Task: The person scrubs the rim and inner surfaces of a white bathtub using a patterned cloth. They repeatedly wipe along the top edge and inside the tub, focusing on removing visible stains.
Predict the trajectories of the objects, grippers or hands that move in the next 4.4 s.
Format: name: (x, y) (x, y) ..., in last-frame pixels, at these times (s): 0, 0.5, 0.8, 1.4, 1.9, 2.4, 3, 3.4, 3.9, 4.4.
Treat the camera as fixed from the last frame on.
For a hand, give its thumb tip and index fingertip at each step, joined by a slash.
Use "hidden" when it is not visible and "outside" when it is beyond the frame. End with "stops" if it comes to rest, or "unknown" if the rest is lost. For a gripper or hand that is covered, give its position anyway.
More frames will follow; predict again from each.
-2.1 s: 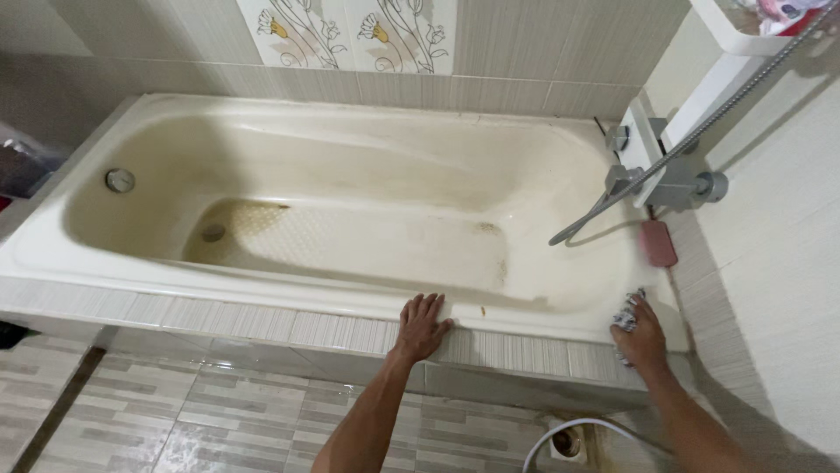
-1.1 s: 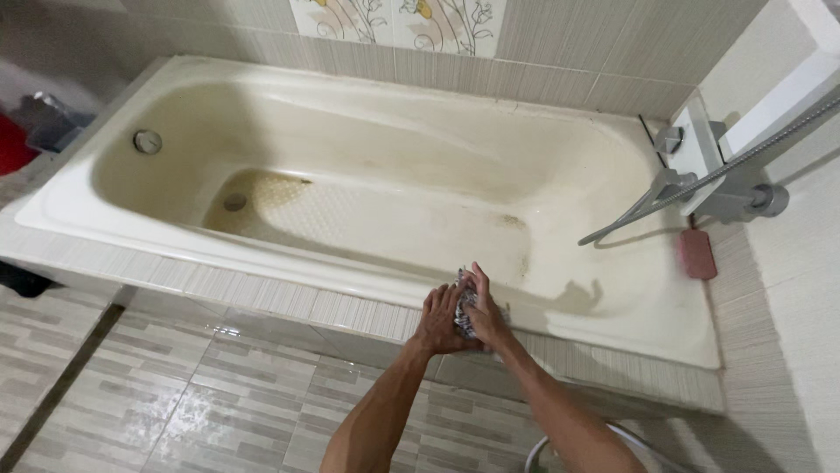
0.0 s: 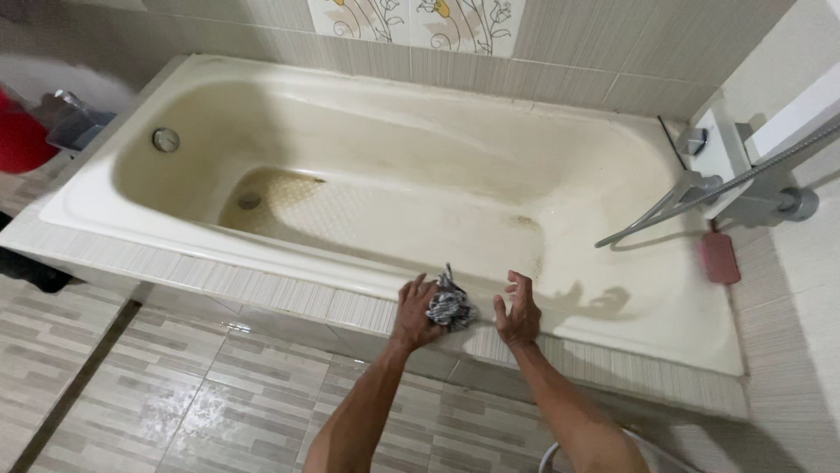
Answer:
black and white checkered cloth: (449, 304) (389, 291) (391, 289) (465, 311) (354, 285) (368, 278) (445, 291) (326, 255) (432, 279) (486, 301)
left hand: (443, 329)/(438, 286) (380, 306)/(378, 276) (393, 303)/(381, 269) (461, 325)/(457, 288) (352, 299)/(351, 269) (379, 288)/(352, 261) (450, 305)/(430, 277) (331, 270)/(302, 247) (434, 290)/(416, 273) (486, 328)/(487, 294)
right hand: (495, 294)/(511, 273) (496, 292)/(505, 277) (494, 293)/(502, 280) (494, 292)/(500, 284) (495, 292)/(499, 285) (495, 290)/(498, 286) (498, 289)/(499, 284) (496, 290)/(498, 285) (497, 290)/(503, 278) (498, 302)/(502, 275)

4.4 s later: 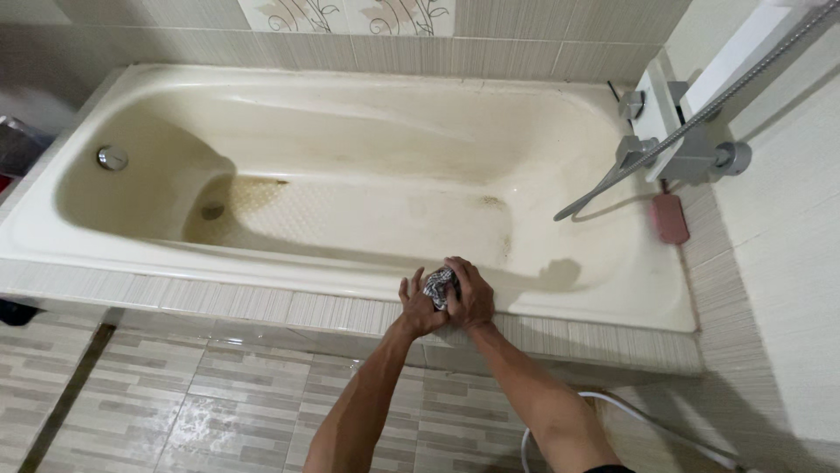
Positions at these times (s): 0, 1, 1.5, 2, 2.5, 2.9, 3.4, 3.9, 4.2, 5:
black and white checkered cloth: (441, 285) (441, 281) (445, 288) (582, 292) (639, 281) (654, 259) (643, 255) (638, 272) (623, 279) (626, 288)
left hand: (448, 311)/(446, 277) (443, 306)/(437, 275) (426, 292)/(414, 269) (436, 303)/(409, 267) stops
right hand: (448, 285)/(448, 258) (444, 292)/(451, 262) (455, 293)/(438, 280) (586, 300)/(579, 284) (628, 291)/(657, 277) (636, 260)/(653, 254) (633, 261)/(640, 254) (635, 277)/(640, 266) (624, 286)/(630, 277) (611, 291)/(629, 282)

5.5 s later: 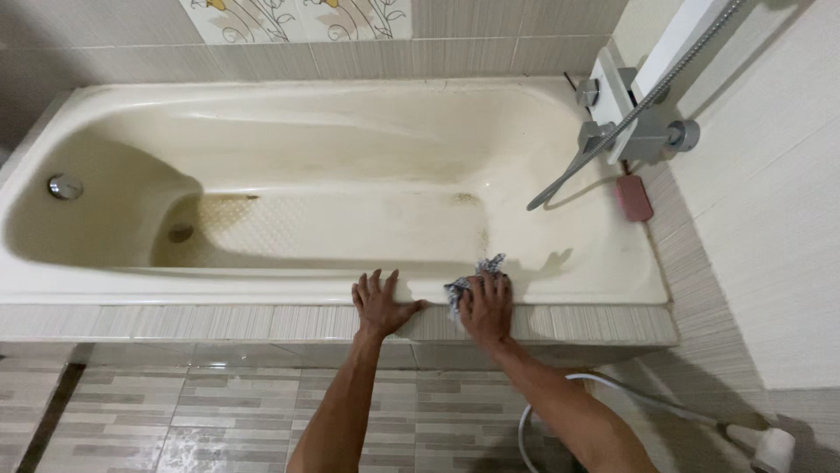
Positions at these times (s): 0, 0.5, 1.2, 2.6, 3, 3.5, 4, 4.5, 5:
black and white checkered cloth: (472, 281) (407, 269) (396, 286) (255, 286) (255, 289) (214, 285) (151, 283) (262, 282) (268, 284)
left hand: (422, 301)/(395, 274) (401, 288)/(399, 272) (401, 301)/(387, 265) (274, 302)/(239, 277) (274, 305)/(236, 277) (221, 297)/(203, 275) (158, 297)/(130, 278) (271, 294)/(246, 276) (270, 304)/(247, 281)
right hand: (467, 294)/(474, 279) (387, 305)/(398, 267) (416, 297)/(417, 275) (424, 271)/(431, 273) (282, 288)/(307, 289) (270, 283)/(292, 279) (267, 283)/(290, 280) (273, 283)/(283, 277) (384, 285)/(389, 284)

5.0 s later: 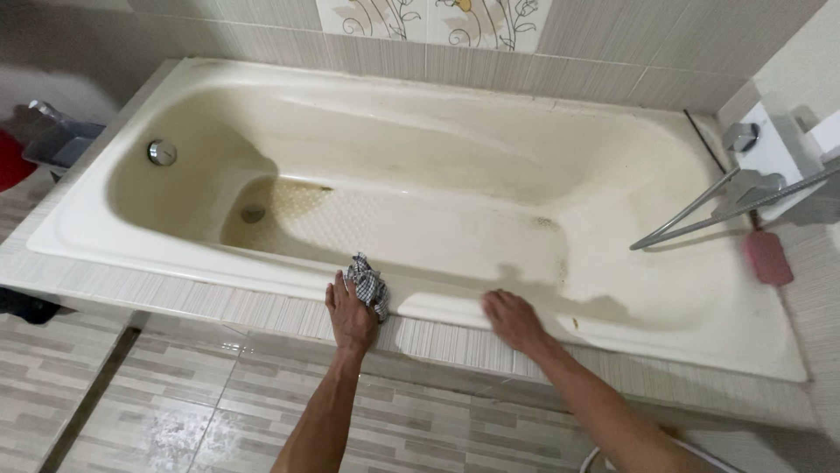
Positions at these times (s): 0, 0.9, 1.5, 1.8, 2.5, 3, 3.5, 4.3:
black and white checkered cloth: (367, 285) (472, 305) (562, 322) (568, 334) (585, 337) (732, 351) (733, 336) (712, 343)
left hand: (367, 306)/(348, 279) (479, 320)/(453, 289) (571, 351)/(562, 313) (557, 351)/(566, 314) (579, 353)/(543, 299) (572, 357)/(557, 307) stops
right hand: (487, 304)/(487, 303) (563, 316)/(566, 313) (570, 311)/(571, 292) (583, 311)/(584, 287) (579, 336)/(578, 315) (732, 360)/(758, 328) (752, 332)/(767, 323) (721, 334)/(731, 312)

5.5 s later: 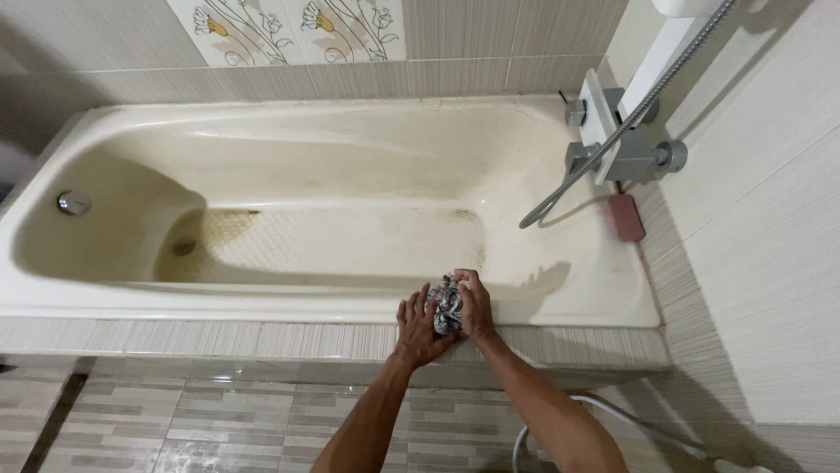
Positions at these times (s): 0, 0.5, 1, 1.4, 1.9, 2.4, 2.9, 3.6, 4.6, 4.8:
black and white checkered cloth: (446, 306) (449, 309) (449, 302) (446, 290) (372, 282) (323, 280) (376, 288) (274, 285) (206, 286) (192, 289)
left hand: (461, 337)/(435, 290) (448, 329)/(434, 296) (452, 321)/(433, 292) (455, 306)/(428, 286) (369, 288)/(361, 284) (322, 293)/(318, 263) (379, 295)/(371, 281) (287, 289)/(271, 281) (209, 291)/(198, 282) (201, 295)/(184, 283)
right hand: (462, 284)/(457, 273) (467, 284)/(462, 284) (472, 292)/(475, 295) (468, 289)/(470, 293) (470, 289)/(473, 295) stops

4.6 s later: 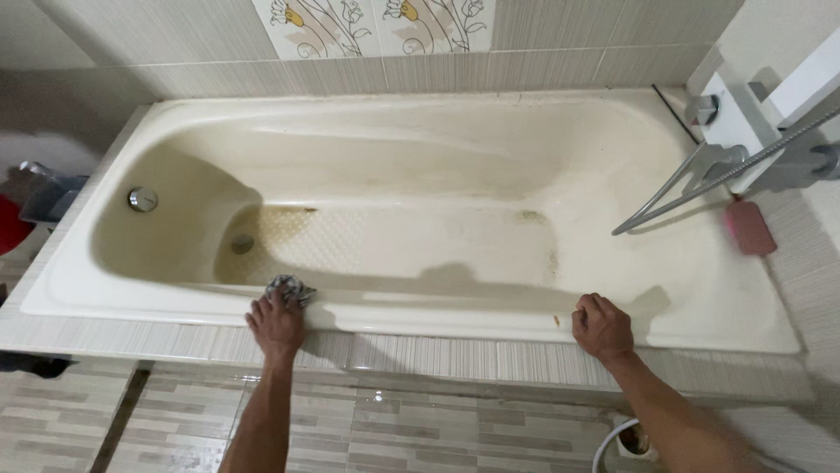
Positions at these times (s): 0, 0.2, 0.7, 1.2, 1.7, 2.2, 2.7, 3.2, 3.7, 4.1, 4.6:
black and white checkered cloth: (289, 292) (275, 295) (413, 300) (558, 308) (377, 297) (258, 288) (296, 291) (515, 303) (563, 304) (559, 299) (565, 297)
left hand: (293, 298)/(280, 287) (285, 302)/(266, 289) (419, 316)/(405, 296) (567, 336)/(555, 312) (387, 315)/(370, 303) (268, 296)/(246, 293) (304, 302)/(286, 298) (520, 321)/(503, 309) (572, 332)/(559, 298) (575, 316)/(553, 292) (578, 315)/(558, 290)
right hand: (583, 311)/(584, 310) (582, 310)/(583, 312) (579, 310)/(583, 311) (583, 313)/(585, 307) (586, 309)/(587, 311) (585, 309)/(585, 307) (580, 308)/(582, 306) (588, 306)/(589, 309) (587, 301)/(585, 300) (636, 308)/(638, 298) (765, 327)/(773, 318)

